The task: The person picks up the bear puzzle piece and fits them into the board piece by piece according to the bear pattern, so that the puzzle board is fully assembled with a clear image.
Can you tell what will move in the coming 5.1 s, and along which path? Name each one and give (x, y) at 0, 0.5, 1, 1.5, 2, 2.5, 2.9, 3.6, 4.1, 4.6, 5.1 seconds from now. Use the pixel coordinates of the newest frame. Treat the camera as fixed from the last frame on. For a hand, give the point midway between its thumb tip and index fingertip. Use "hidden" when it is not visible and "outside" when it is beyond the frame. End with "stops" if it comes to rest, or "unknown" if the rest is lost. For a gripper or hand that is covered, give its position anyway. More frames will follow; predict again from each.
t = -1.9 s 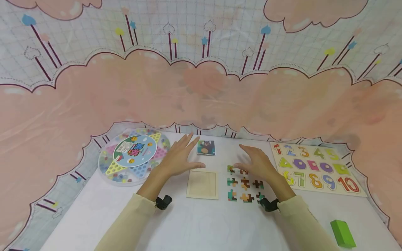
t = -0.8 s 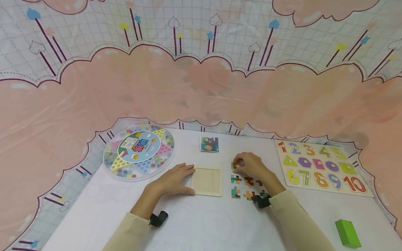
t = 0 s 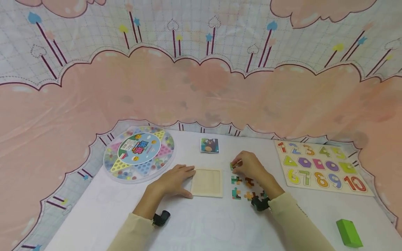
square wooden puzzle board: (207, 183) (207, 183) (207, 183) (207, 183) (207, 183) (207, 183) (208, 183) (212, 176) stops
green corner jigsaw piece: (234, 166) (216, 170) (206, 173) (200, 173) (199, 172) (199, 172) (199, 173) (204, 168) (205, 166) stops
right hand: (228, 168) (210, 172) (201, 174) (195, 174) (195, 174) (196, 173) (200, 171) (243, 164) (244, 170) (243, 168) (244, 165)

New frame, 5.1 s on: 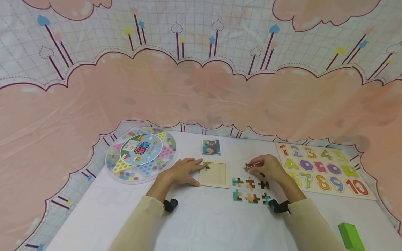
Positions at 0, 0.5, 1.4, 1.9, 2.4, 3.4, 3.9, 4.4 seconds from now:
bear head jigsaw piece: (249, 167) (234, 167) (213, 166) stops
right hand: (245, 167) (231, 167) (210, 166) (211, 167) (211, 167) (230, 161) (257, 163) (257, 170)

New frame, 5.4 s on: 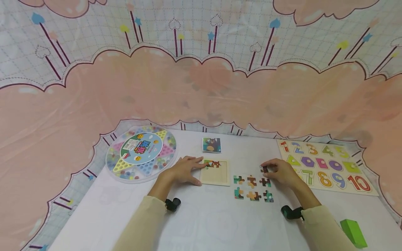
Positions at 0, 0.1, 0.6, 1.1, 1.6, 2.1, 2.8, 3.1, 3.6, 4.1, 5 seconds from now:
dark brown corner jigsaw piece: (264, 169) (264, 169) (264, 168) (252, 162) (229, 162) (223, 164) stops
right hand: (258, 171) (258, 170) (256, 169) (245, 162) (223, 163) (217, 166) (216, 167) (216, 167) (217, 167) (220, 166) (234, 178)

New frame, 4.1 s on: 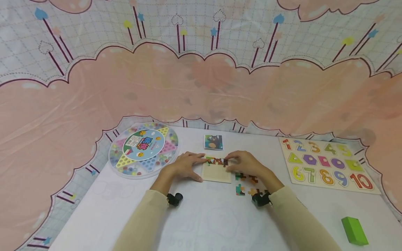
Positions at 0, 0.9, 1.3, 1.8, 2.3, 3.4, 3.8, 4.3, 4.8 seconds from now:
teal edge jigsaw piece: (240, 176) (240, 176) (240, 177) (239, 176) (237, 168) (212, 166) stops
right hand: (222, 163) (236, 175) (236, 178) (236, 177) (233, 169) (208, 165) (205, 166) stops

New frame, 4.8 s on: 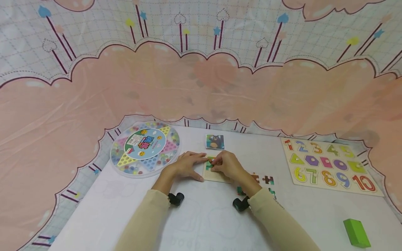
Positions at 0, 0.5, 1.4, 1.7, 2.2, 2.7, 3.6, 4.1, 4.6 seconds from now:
bear belly jigsaw piece: (256, 178) (256, 178) (256, 178) (256, 178) (255, 179) (255, 178) (254, 174) (246, 167) (228, 169)
right hand: (207, 168) (207, 168) (229, 153) (245, 161) (250, 178) (248, 181) (248, 174) (240, 167) (222, 171)

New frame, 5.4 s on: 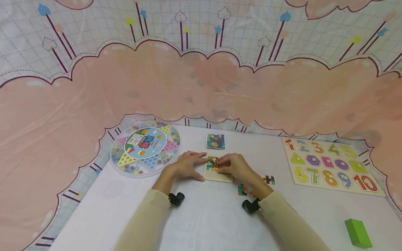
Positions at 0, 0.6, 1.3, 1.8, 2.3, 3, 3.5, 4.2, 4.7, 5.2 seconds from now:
right hand: (212, 167) (212, 169) (213, 168) (213, 169) (220, 162) (256, 171) (263, 178) (264, 179) (265, 182) (265, 182)

